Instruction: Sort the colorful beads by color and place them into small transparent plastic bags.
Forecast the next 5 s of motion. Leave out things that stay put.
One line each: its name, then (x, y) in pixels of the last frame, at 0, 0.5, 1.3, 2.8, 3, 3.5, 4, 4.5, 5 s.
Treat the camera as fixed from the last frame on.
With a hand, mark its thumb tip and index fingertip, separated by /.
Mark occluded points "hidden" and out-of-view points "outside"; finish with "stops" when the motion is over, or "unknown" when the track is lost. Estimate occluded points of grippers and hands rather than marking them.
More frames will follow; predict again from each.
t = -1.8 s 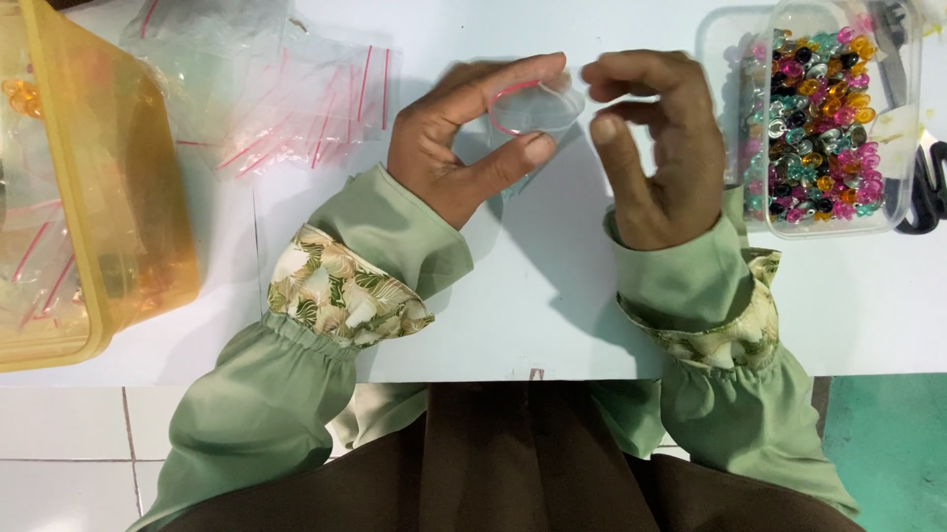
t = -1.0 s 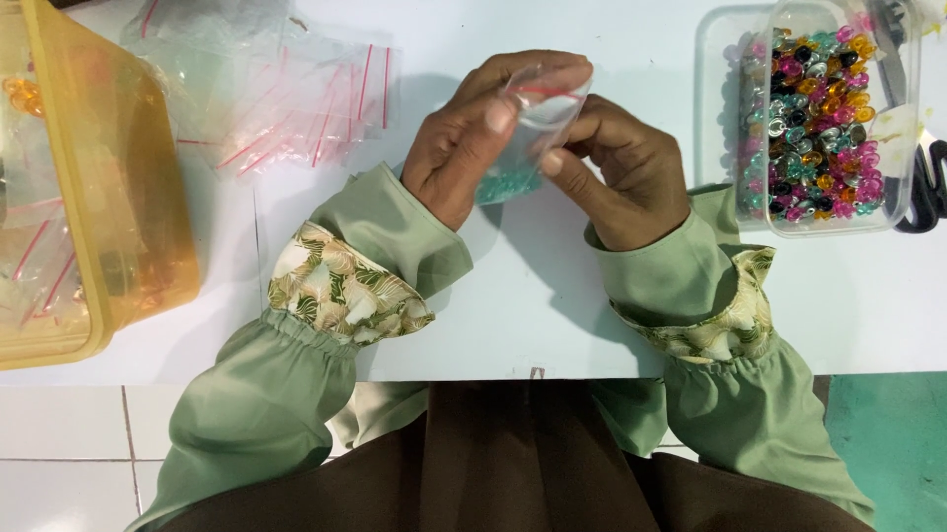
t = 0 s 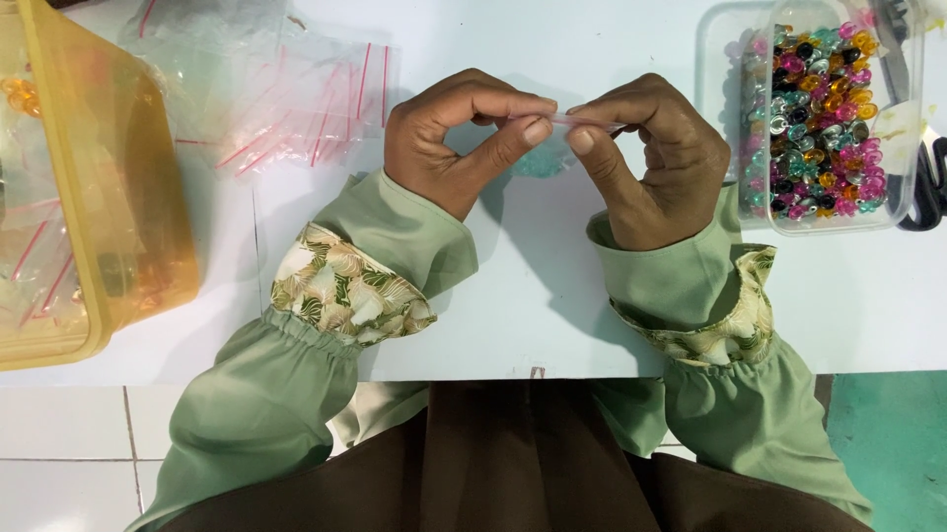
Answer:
small zip bag of teal beads: (550, 139) (550, 140) (584, 65) (544, 127) (549, 129) (559, 129) (555, 132) (583, 104) (556, 101)
left hand: (541, 122)/(548, 109) (539, 121)/(552, 110) (538, 117)/(536, 93) (522, 105)/(536, 89) (530, 110)/(542, 102) (531, 110)/(534, 116) (527, 109)/(537, 109) (552, 133)/(546, 106) (534, 112)/(549, 96)
right hand: (580, 125)/(581, 118) (587, 128)/(586, 121) (578, 121)/(594, 90) (561, 129)/(562, 128) (570, 129)/(581, 105) (598, 113)/(598, 106) (597, 115)/(597, 114) (628, 95)/(624, 95) (595, 123)/(585, 106)

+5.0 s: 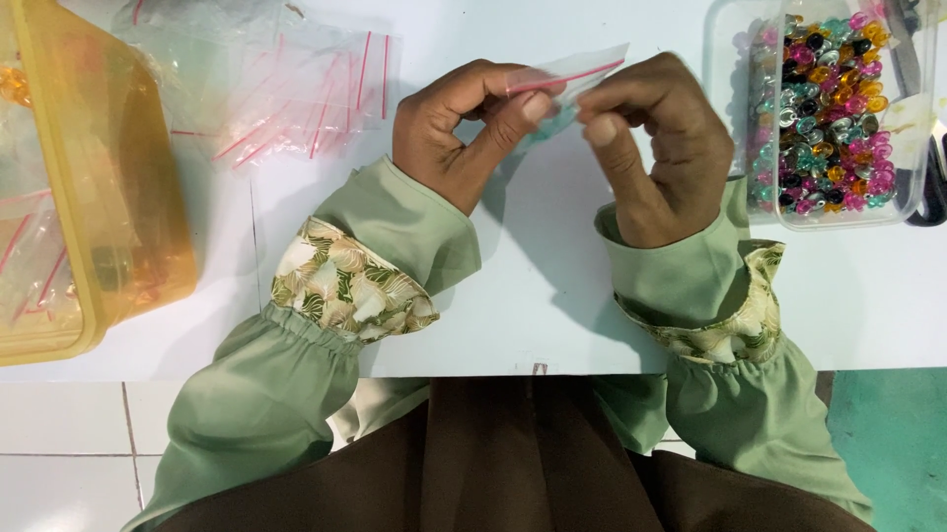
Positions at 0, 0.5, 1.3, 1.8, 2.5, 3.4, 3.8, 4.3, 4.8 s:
small zip bag of teal beads: (564, 92) (567, 114) (625, 77) (578, 66) (581, 71) (590, 122) (605, 105) (571, 71) (575, 73)
left hand: (541, 103)/(557, 87) (528, 91)/(554, 86) (571, 147)/(566, 68) (548, 117)/(563, 62) (525, 93)/(546, 73) (563, 136)/(565, 103) (580, 159)/(574, 128) (565, 142)/(550, 68) (563, 128)/(556, 65)
right hand: (604, 114)/(593, 97) (618, 98)/(617, 94) (638, 81)/(634, 80) (618, 89)/(650, 38) (584, 107)/(584, 105) (616, 97)/(609, 93) (646, 83)/(627, 81) (577, 125)/(582, 91) (574, 120)/(579, 88)

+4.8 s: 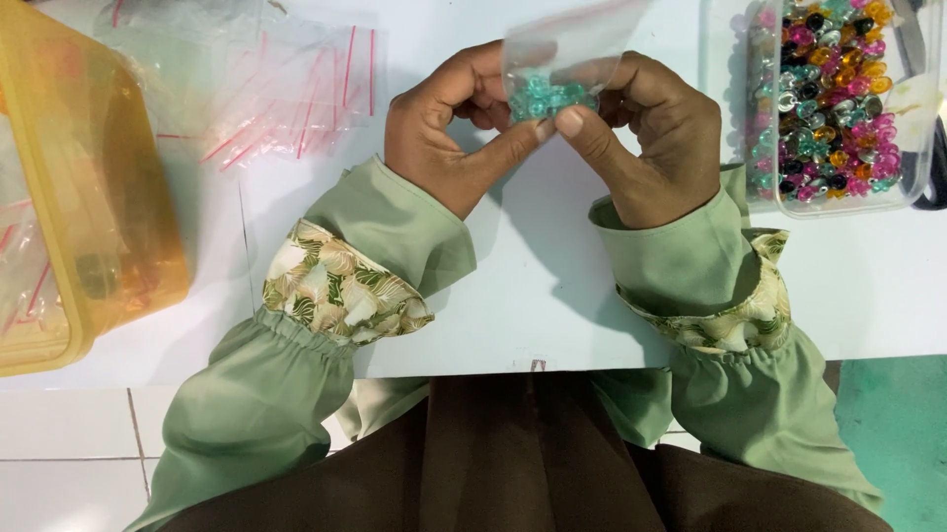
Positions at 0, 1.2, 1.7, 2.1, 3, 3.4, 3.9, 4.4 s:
small zip bag of teal beads: (564, 62) (555, 58) (564, 80) (560, 113) outside outside hidden hidden
left hand: (553, 120)/(543, 54) (540, 109)/(544, 90) (561, 140)/(549, 121) (552, 160)/(550, 130) outside outside outside (481, 197)/(470, 87)
right hand: (564, 111)/(569, 78) (564, 116)/(573, 102) (585, 93)/(590, 72) (608, 73)/(615, 71) outside outside (131, 385)/(29, 307) (739, 199)/(766, 160)

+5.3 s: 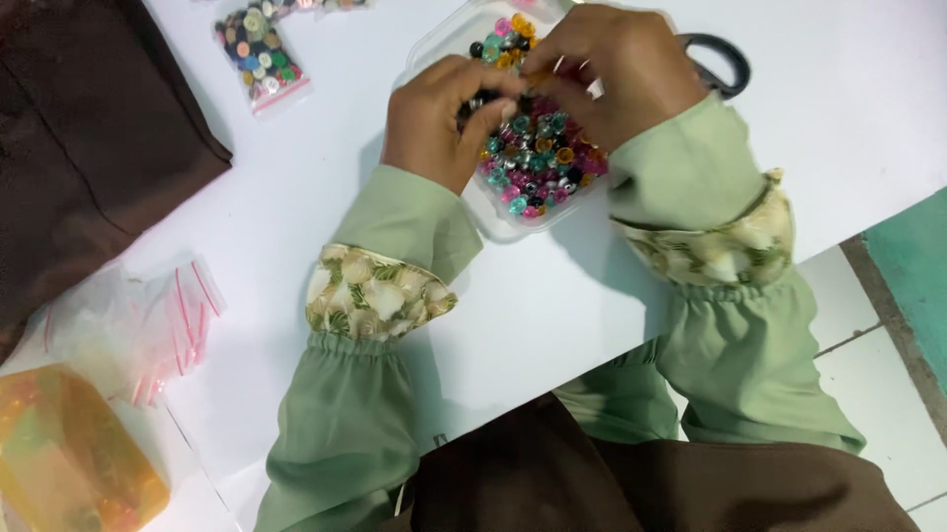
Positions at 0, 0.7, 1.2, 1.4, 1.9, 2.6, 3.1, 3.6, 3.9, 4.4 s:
orange bead: hidden (565, 50) (566, 60) (569, 60) (559, 84) hidden hidden (351, 226) hidden hidden
left hand: (512, 98)/(519, 88) (546, 153)/(558, 137) (561, 162)/(569, 157) (554, 120)/(564, 106) (497, 69)/(509, 49) (330, 226)/(342, 209) (408, 222)/(403, 183) (517, 133)/(545, 115) (512, 131)/(535, 108) (482, 106)/(516, 73)
right hand: (539, 77)/(526, 71) (565, 57)/(568, 37) (571, 62)/(590, 58) (567, 67)/(578, 55) (553, 82)/(545, 71) (348, 263)/(343, 265) (577, 99)/(548, 85) (597, 133)/(559, 104) (584, 139)/(546, 124) (578, 105)/(552, 85)

